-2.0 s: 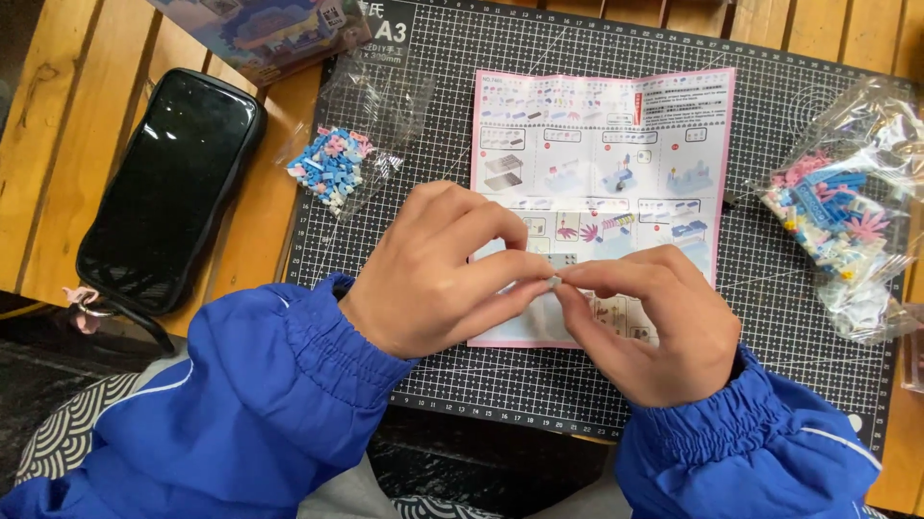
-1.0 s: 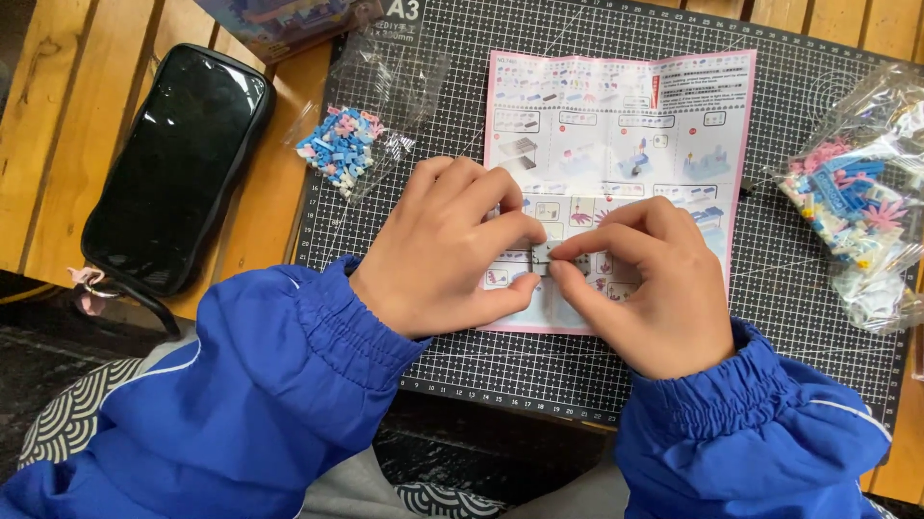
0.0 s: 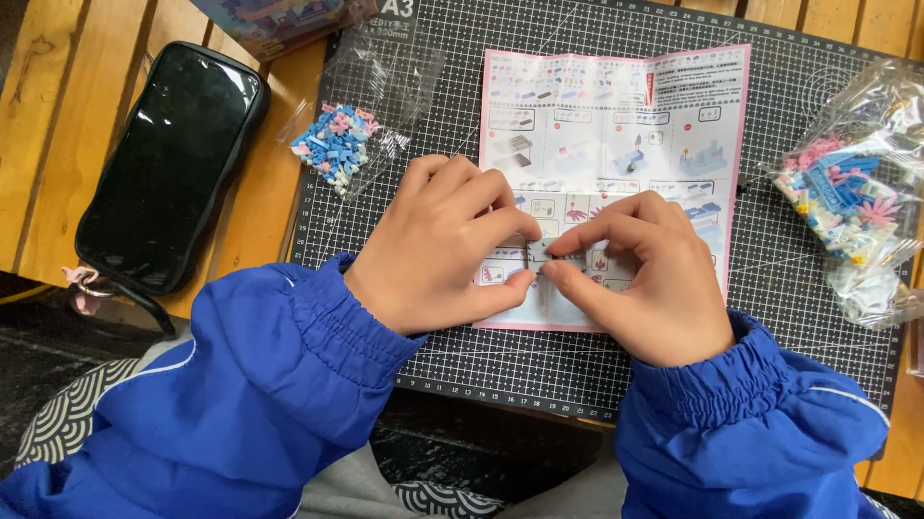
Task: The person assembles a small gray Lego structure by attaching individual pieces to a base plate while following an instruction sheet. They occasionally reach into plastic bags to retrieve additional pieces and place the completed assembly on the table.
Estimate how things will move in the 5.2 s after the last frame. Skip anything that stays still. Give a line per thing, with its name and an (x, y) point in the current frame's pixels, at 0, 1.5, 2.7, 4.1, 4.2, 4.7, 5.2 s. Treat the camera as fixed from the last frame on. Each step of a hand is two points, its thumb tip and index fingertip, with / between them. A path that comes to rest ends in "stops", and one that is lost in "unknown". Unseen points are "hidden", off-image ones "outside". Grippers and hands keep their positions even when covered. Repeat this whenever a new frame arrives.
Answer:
gray Lego base plate assembly: (550, 257) (576, 249) (576, 223) (586, 241) (586, 242) (603, 239) (604, 247)
left hand: (532, 271)/(523, 237) (532, 246)/(547, 204) (551, 232)/(559, 166) (566, 249)/(585, 197) (567, 250)/(586, 199) (567, 251)/(588, 194) (569, 259)/(591, 198)
right hand: (550, 268)/(554, 250) (647, 193)/(652, 179) (583, 215)/(597, 197) (595, 208)/(599, 220) (596, 209)/(600, 223) (596, 231)/(608, 181) (592, 234)/(598, 203)

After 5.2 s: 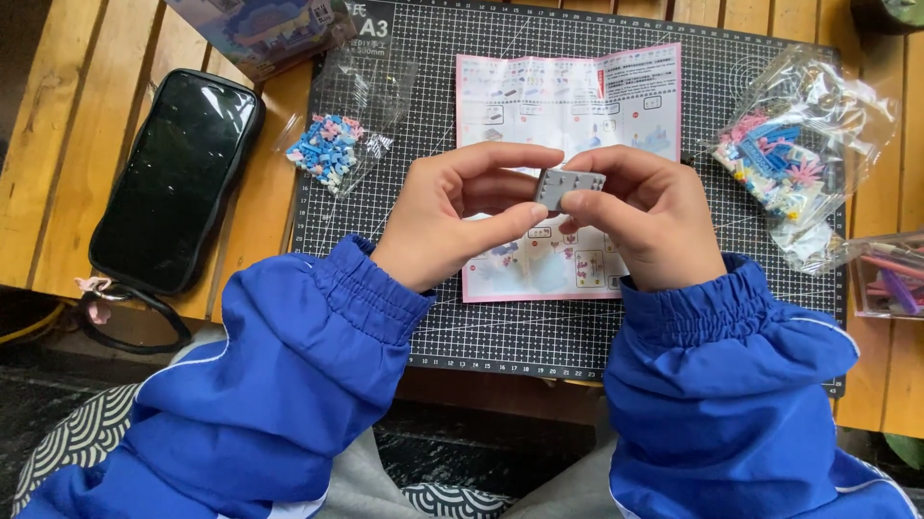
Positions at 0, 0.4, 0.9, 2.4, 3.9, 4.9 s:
gray Lego base plate assembly: (569, 189) (563, 161) (579, 176) (575, 409) (594, 183) (592, 208)
pink-bordered instruction sheet: (569, 174) (569, 174) (569, 174) (569, 174) (583, 194) (592, 190)
left hand: (544, 214)/(557, 160) (534, 193)/(536, 134) (553, 211)/(560, 155) (561, 481)/(563, 411) (491, 193)/(461, 117) (485, 203)/(477, 127)
right hand: (564, 199)/(567, 173) (610, 160)/(571, 174) (570, 180)/(570, 218) (631, 374)/(576, 364) (605, 193)/(611, 167) (611, 214)/(609, 179)

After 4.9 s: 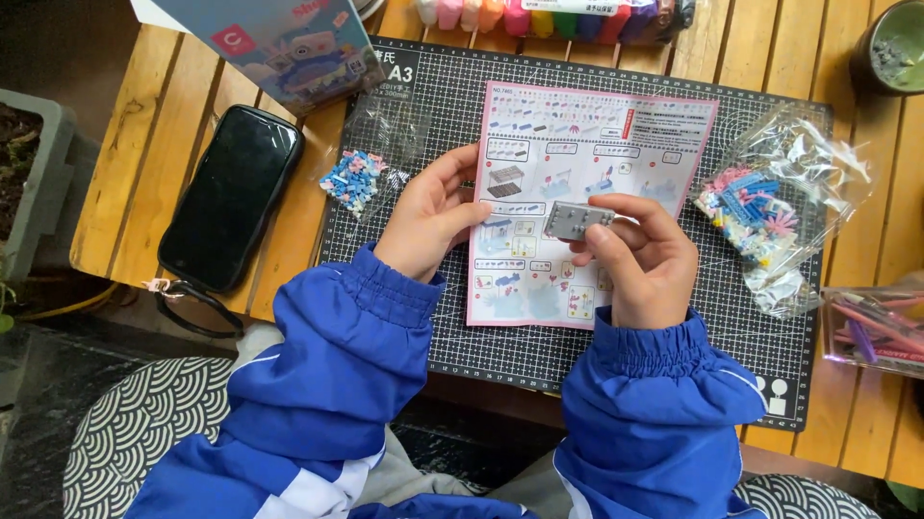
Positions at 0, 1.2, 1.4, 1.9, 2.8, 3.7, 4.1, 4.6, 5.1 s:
gray Lego base plate assembly: (577, 222) (553, 233) (527, 244) (517, 237) (515, 233) (505, 237) stops
pink-bordered instruction sheet: (583, 206) (538, 222) (539, 222) (538, 222) (533, 224) (533, 224) (533, 224) (533, 224) (544, 230)
large clear bag of colorful bricks: (775, 205) (775, 205) (775, 205) (775, 205) (775, 205) (789, 174) (786, 162) (801, 187) (747, 203)
left hand: (490, 212)/(488, 146) (449, 215)/(447, 142) (451, 216)/(449, 138) (452, 217)/(458, 135) (525, 261)/(525, 209) (495, 258)/(511, 227) (490, 265)/(504, 201) (493, 229)/(485, 143) (513, 186)/(498, 107)
right hand: (592, 229)/(595, 199) (559, 242)/(569, 221) (534, 249)/(540, 232) (527, 239)/(531, 220) (799, 201)/(822, 182) (779, 181)/(890, 171) (790, 177)/(885, 166) (796, 188)/(899, 199) (727, 214)/(858, 170)

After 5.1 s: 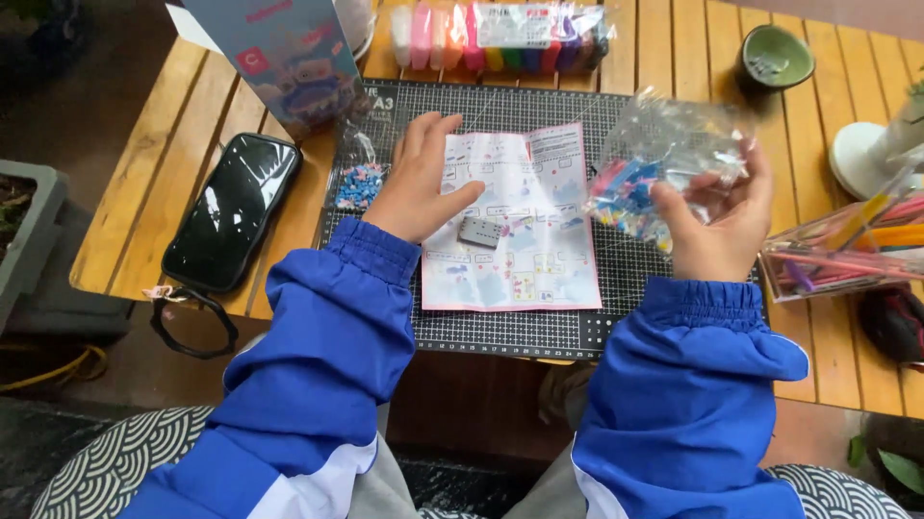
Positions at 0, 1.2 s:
large clear bag of colorful bricks: (668, 170) (634, 188)
left hand: (481, 183)/(461, 122) (474, 185)/(427, 110)
right hand: (657, 185)/(742, 136) (582, 202)/(625, 166)

